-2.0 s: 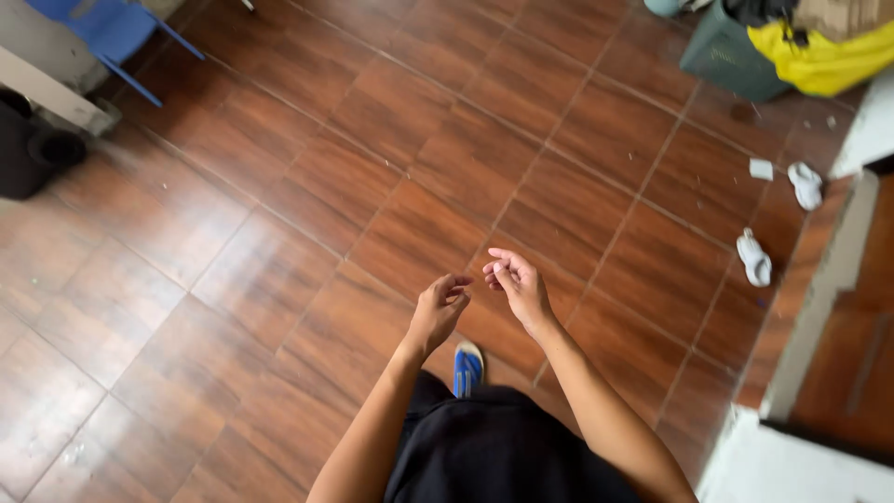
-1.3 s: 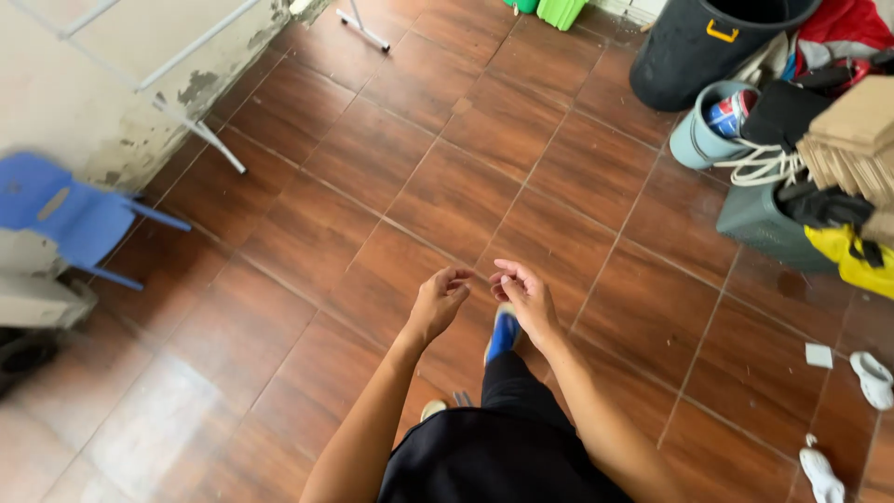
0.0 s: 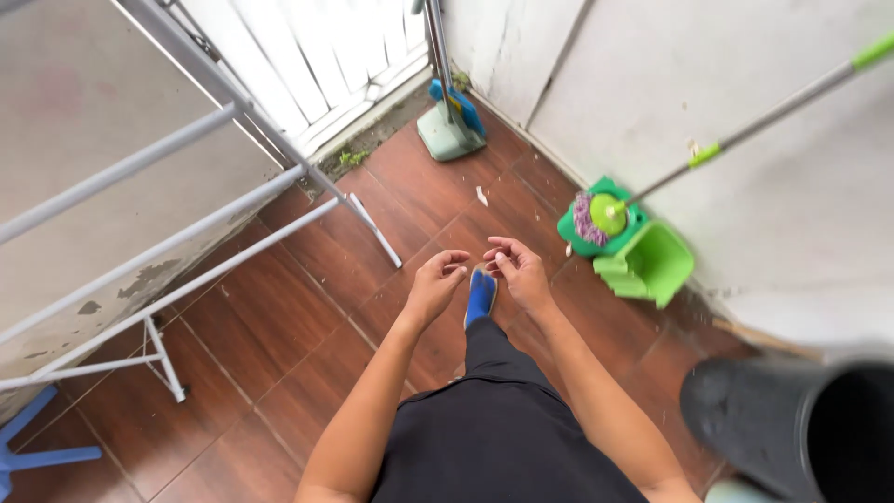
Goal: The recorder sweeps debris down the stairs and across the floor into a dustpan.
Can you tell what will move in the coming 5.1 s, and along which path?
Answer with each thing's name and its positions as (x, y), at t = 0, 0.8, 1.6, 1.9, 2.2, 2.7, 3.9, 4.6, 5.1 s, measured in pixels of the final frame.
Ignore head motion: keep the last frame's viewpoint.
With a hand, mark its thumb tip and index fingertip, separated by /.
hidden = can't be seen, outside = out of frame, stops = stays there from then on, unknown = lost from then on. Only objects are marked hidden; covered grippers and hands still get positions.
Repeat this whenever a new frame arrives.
blue broom with white handle: (447, 81) (447, 81) (457, 123) (461, 126) (493, 120) (503, 160) (521, 198) (416, 210) (474, 277)
white metal drying rack: (175, 238) (175, 238) (175, 238) (175, 238) (175, 238) (175, 238) (175, 238) (148, 154) (192, 164)
left hand: (463, 268)/(466, 255) (440, 16)/outside (459, 38)/(448, 23) (463, 47)/(454, 33) (437, 57)/(440, 46) (428, 43)/(420, 49) (351, 159)/(328, 181) (276, 113)/(281, 121) (311, 148)/(279, 143)
right hand: (500, 256)/(492, 243) outside (447, 23)/(447, 26) (456, 38)/(453, 38) (504, 48)/(498, 47) (534, 124)/(537, 125) (574, 155)/(574, 165) (434, 184)/(435, 181) (476, 281)/(482, 274)

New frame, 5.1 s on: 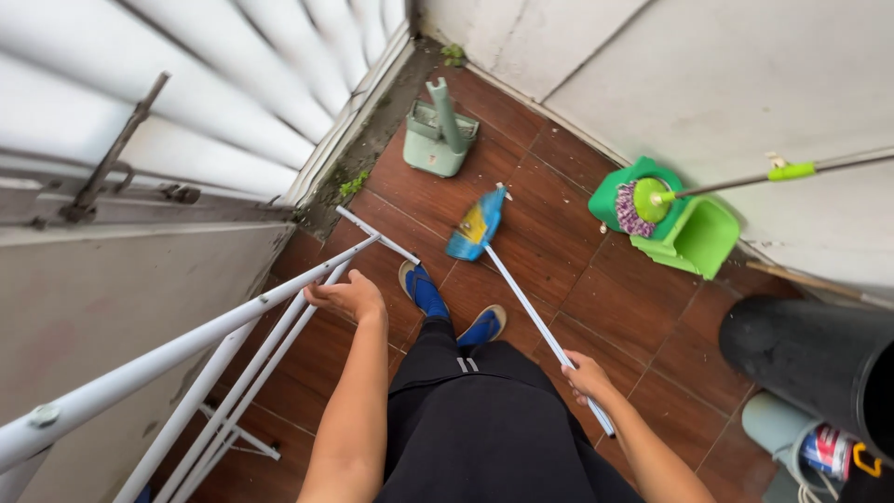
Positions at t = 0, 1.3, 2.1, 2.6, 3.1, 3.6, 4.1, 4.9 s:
blue broom with white handle: (517, 291) (557, 258) (460, 124) (541, 233) (535, 209) (544, 291) (545, 235) (546, 235)
gray-green long-handled dustpan: (437, 140) (437, 140) (416, 163) (409, 160) (461, 165) (469, 183) stops
white metal drying rack: (237, 356) (368, 239) stops
left hand: (350, 271)/(311, 277) (451, 195)/(413, 181) (384, 127)/(376, 129) (399, 113)/(390, 108) (475, 113)/(468, 107) (489, 133)/(485, 124) (488, 135)/(482, 121) (495, 144)/(486, 131)
right hand: (563, 367)/(561, 348) (592, 356)/(590, 336) (493, 186)/(489, 177) (552, 310)/(554, 300) (528, 280)/(530, 271) (514, 382)/(519, 369) (520, 302)/(522, 291) (529, 301)/(530, 292)

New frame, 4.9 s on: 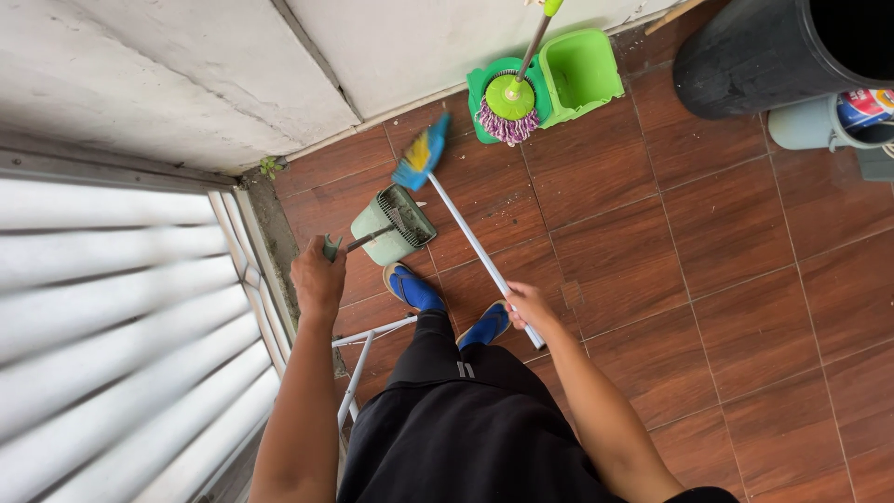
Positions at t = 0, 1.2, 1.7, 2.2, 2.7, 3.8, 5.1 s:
blue broom with white handle: (465, 231) (598, 312) (571, 283) (570, 353) (576, 363) (640, 409) outside
left hand: (343, 248)/(328, 246) (484, 354)/(471, 330) (493, 372)/(480, 349) (519, 443)/(505, 422) (533, 498)/(517, 481) (592, 501)/(578, 488) outside
right hand: (504, 292)/(501, 280) (660, 386)/(647, 369) (614, 332)/(605, 325) (647, 415)/(633, 396) (641, 403)/(629, 389) (732, 436)/(712, 419) outside

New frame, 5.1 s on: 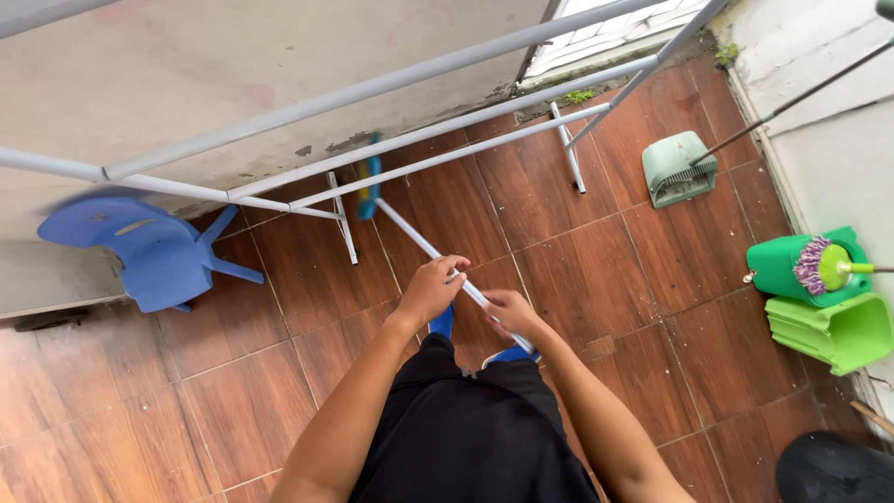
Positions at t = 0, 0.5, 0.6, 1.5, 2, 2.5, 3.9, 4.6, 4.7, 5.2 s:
blue broom with white handle: (426, 247) (495, 245) (526, 265) (606, 362) (651, 358) (703, 422) outside outside outside (852, 501)
left hand: (463, 276)/(465, 263) (465, 290)/(471, 279) (477, 295)/(484, 284) (612, 393)/(621, 387) (680, 437)/(688, 429) (745, 404)/(750, 397) outside outside outside outside
right hand: (486, 306)/(475, 299) (519, 310)/(516, 299) (538, 339)/(538, 328) (586, 428)/(585, 414) (626, 431)/(625, 414) outside/(681, 493) outside outside outside outside

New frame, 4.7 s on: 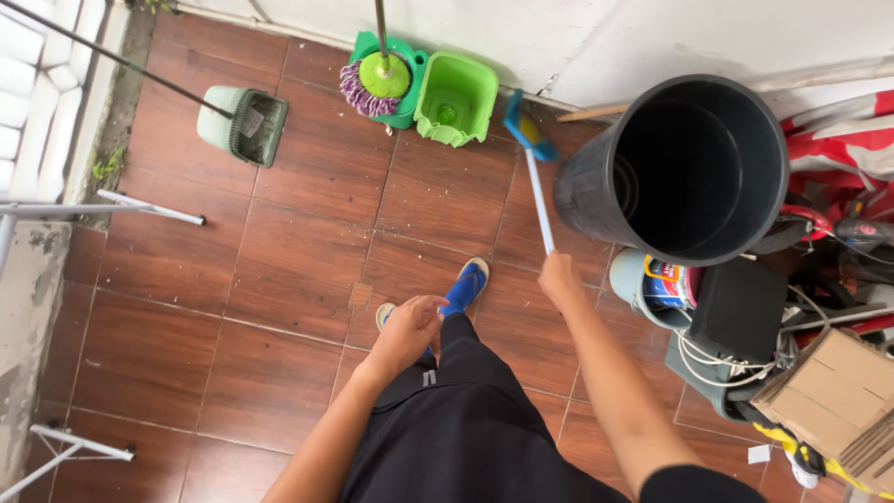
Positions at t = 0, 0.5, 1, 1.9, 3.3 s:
blue broom with white handle: (538, 191) (465, 275) (492, 221) (585, 348) (506, 410)
left hand: (440, 317)/(444, 302) (428, 322)/(432, 307) (414, 336)/(417, 320) (450, 364)/(457, 350) (503, 493)/(509, 472)
right hand: (550, 266)/(551, 263) (519, 359)/(516, 349) (507, 291)/(510, 287) (575, 442)/(577, 448) (523, 475)/(520, 473)

